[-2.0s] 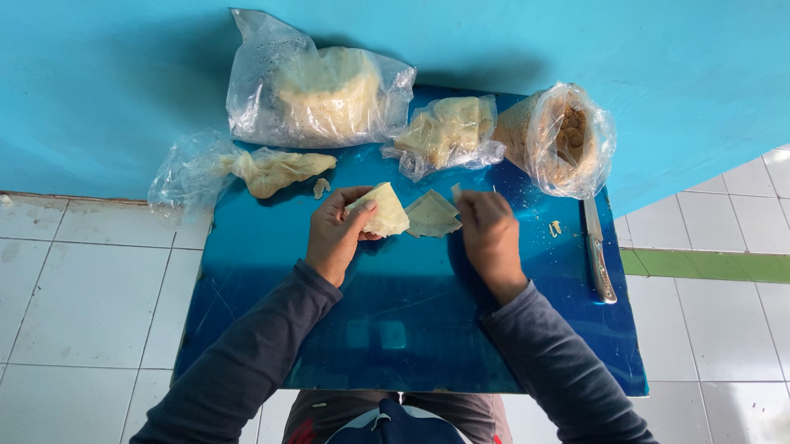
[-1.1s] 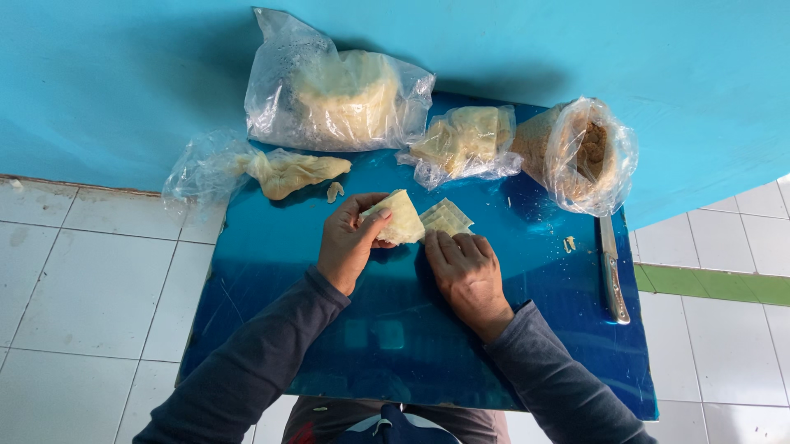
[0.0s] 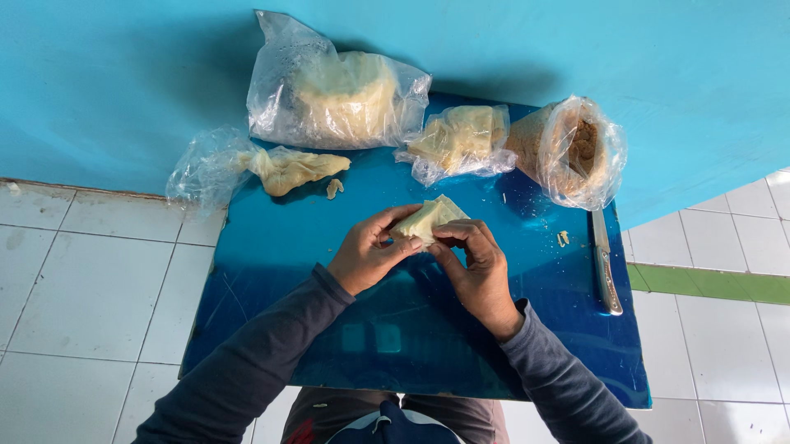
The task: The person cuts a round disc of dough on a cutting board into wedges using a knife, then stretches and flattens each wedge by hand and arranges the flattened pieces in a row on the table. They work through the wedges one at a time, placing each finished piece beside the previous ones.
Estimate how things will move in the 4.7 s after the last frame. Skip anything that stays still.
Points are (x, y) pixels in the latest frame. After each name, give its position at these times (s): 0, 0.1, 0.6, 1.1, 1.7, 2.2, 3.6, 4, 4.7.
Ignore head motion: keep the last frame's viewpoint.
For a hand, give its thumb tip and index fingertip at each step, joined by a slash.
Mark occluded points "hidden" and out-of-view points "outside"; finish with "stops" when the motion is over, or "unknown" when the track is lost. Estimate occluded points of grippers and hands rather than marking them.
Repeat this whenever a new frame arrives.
stack of thin dough sheets: (420, 224) (420, 226) (417, 234) (414, 232) (392, 213) (396, 214) (412, 229) (412, 234) (413, 238)
thin dough sheet: hidden hidden hidden (455, 222) (439, 228) (440, 225) (448, 226) stops
left hand: (419, 243)/(422, 209) (418, 243)/(421, 210) (419, 249)/(421, 216) (399, 234)/(409, 215) (376, 214)/(383, 195) (381, 214)/(388, 196) (424, 255)/(419, 204) (420, 257)/(414, 204) (419, 250)/(414, 216)
right hand: (432, 251)/(439, 233) (435, 249)/(438, 234) (435, 250)/(438, 242) (476, 220)/(470, 213) (445, 245)/(440, 230) (436, 257)/(429, 236) (428, 259)/(433, 243) (435, 255)/(435, 248) (439, 249)/(436, 244)

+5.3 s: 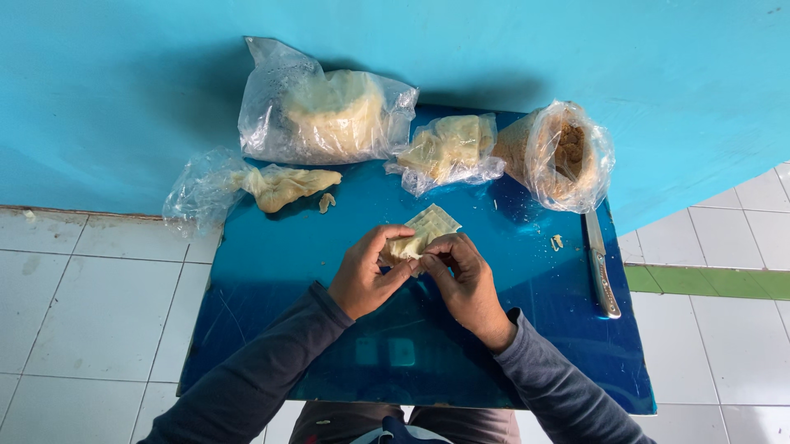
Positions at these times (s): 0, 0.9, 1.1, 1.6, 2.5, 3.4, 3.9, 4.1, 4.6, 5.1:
stack of thin dough sheets: (404, 248) (404, 253) (407, 259) (406, 257) (414, 258) (408, 253) (392, 240) (384, 232) (385, 230) (391, 231)
thin dough sheet: hidden hidden hidden hidden hidden (439, 239) (479, 219) (431, 241) stops
left hand: (415, 264)/(412, 234) (414, 267)/(415, 241) (415, 272)/(417, 245) (411, 265)/(413, 242) (406, 266)/(422, 244) (398, 253)/(403, 233) (378, 239)/(380, 219) (369, 232)/(372, 212) (369, 230)/(371, 209) (380, 231)/(379, 210)
right hand: (428, 261)/(428, 254) (426, 270)/(429, 259) (421, 272)/(427, 259) (431, 264)/(424, 259) (435, 257)/(428, 257) (455, 236)/(455, 231) (476, 217)/(479, 211) (447, 244)/(451, 234) (431, 274)/(423, 251) (419, 269)/(418, 249)

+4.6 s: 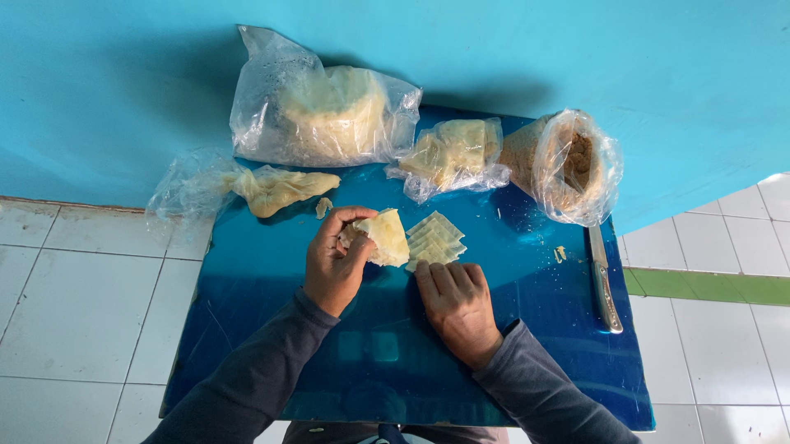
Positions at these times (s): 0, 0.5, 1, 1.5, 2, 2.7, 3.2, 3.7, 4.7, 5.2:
stack of thin dough sheets: (385, 238) (392, 240) (405, 261) (404, 265) (392, 249) (391, 242) (394, 244) (402, 248) (413, 274) (411, 277)
thin dough sheet: hidden hidden hidden (431, 255) (467, 236) (434, 260) (435, 261) (428, 272) stops
left hand: (368, 238)/(371, 217) (380, 240)/(380, 217) (412, 270)/(410, 244) (409, 264)/(407, 246) (386, 244)/(383, 229) (386, 240)/(381, 224) (390, 240)/(386, 225) (398, 248)/(395, 229) (419, 288)/(422, 259) (411, 276)/(421, 256)
right hand: (431, 284)/(424, 261) (420, 279)/(419, 259) (421, 281)/(430, 265) (456, 250)/(450, 242) (482, 233)/(479, 224) (425, 292)/(414, 267) (421, 297)/(410, 273) (435, 273)/(437, 261) (432, 281)/(438, 269) (451, 259)/(447, 256)

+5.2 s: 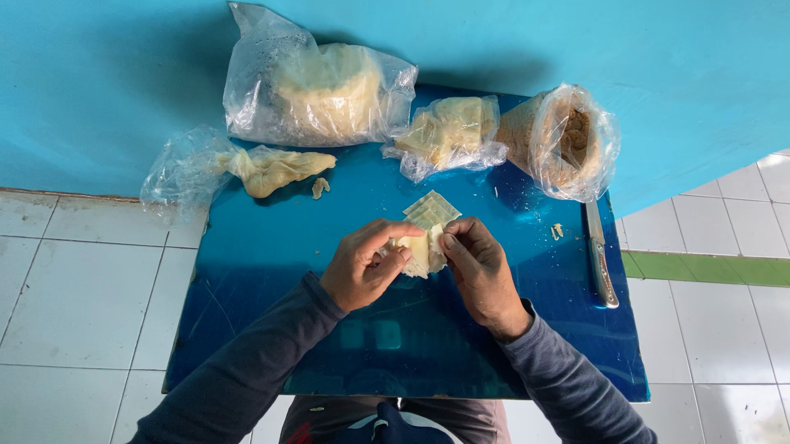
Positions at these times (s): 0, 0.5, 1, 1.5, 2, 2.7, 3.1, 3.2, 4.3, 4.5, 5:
stack of thin dough sheets: (409, 253) (413, 253) (389, 225) (385, 219) (391, 220) (402, 223) (409, 241) (408, 239) (410, 248) (407, 250) (403, 243)
thin dough sheet: (436, 247) (443, 240) (474, 218) (417, 249) (421, 243) (422, 265) stops
left hand: (408, 253)/(418, 232) (405, 252)/(420, 229) (374, 222)/(374, 201) (373, 218)/(372, 200) (381, 219)/(379, 201) (393, 230)/(392, 208) (411, 257)/(413, 226) (414, 257)/(415, 226) (410, 258)/(414, 234) (406, 254)/(410, 232) (387, 241)/(394, 222)
right hand: (448, 236)/(445, 233) (445, 239)/(437, 230) (482, 209)/(476, 205) (429, 268)/(423, 247) (420, 280)/(410, 256) (427, 255)/(436, 249) (419, 266)/(434, 242) (421, 263)/(433, 242) (442, 255)/(441, 248) (445, 243)/(443, 235) (460, 235)/(454, 227)

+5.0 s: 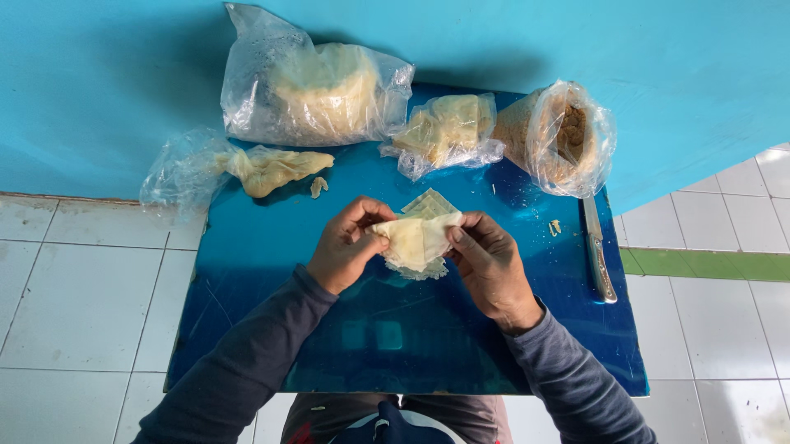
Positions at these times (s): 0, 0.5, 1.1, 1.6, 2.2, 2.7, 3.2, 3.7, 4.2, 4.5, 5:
stack of thin dough sheets: (401, 241) (383, 219) (380, 209) (382, 211) (386, 214) (386, 216) (410, 246) (410, 251) (402, 257) (404, 259) (381, 219)
thin dough sheet: (436, 233) (480, 222) (420, 258) (411, 254) (410, 257) (411, 258) (414, 273) stops
thin dough sheet: hidden hidden hidden hidden hidden hidden hidden hidden (427, 257) (434, 254) (451, 254)
left hand: (385, 238)/(391, 220) (359, 211)/(364, 195) (356, 204)/(360, 187) (360, 204)/(366, 189) (366, 207)/(370, 192) (368, 208)/(371, 194) (410, 255)/(414, 230) (417, 275)/(419, 235) (414, 256)/(410, 238) (413, 255)/(408, 241) (369, 204)/(366, 199)
right hand: (457, 232)/(452, 224) (497, 218)/(494, 210) (442, 251)/(442, 241) (421, 285)/(408, 261) (413, 289)/(403, 264) (408, 288)/(401, 265) (423, 268)/(436, 245) (431, 259)/(439, 253) (441, 256)/(438, 246) (438, 255)/(438, 248) (451, 247)/(451, 239)

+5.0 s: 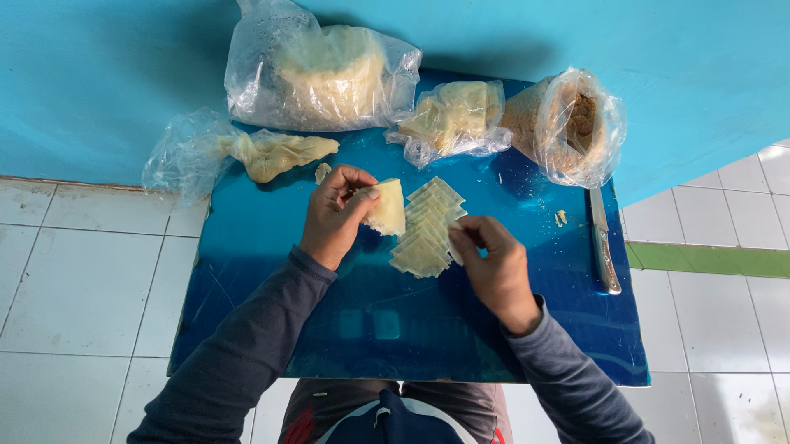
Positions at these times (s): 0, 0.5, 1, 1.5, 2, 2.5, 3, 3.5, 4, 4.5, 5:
stack of thin dough sheets: (386, 207) (389, 205) (396, 210) (415, 264) (407, 312) (401, 319) (407, 319) (406, 321) (399, 329) stops
thin dough sheet: (456, 243) (420, 249) (418, 253) (420, 260) (421, 268) stops
left hand: (374, 192)/(371, 187) (378, 190)/(376, 186) (388, 197)/(386, 190) (409, 273)/(412, 241) (407, 335)/(407, 290) (401, 337)/(400, 300) (406, 337)/(406, 308) (415, 346)/(409, 313) (399, 343)/(397, 314) (404, 346)/(397, 317) (390, 346)/(389, 322)
right hand: (456, 236)/(456, 228) (426, 278)/(415, 257) (415, 285)/(410, 263) (423, 297)/(440, 273) (413, 346)/(429, 321) (420, 339)/(424, 327) (425, 342)/(424, 336) (429, 342)/(430, 337) (444, 325)/(437, 315) (423, 357)/(425, 324) (456, 321)/(449, 316)

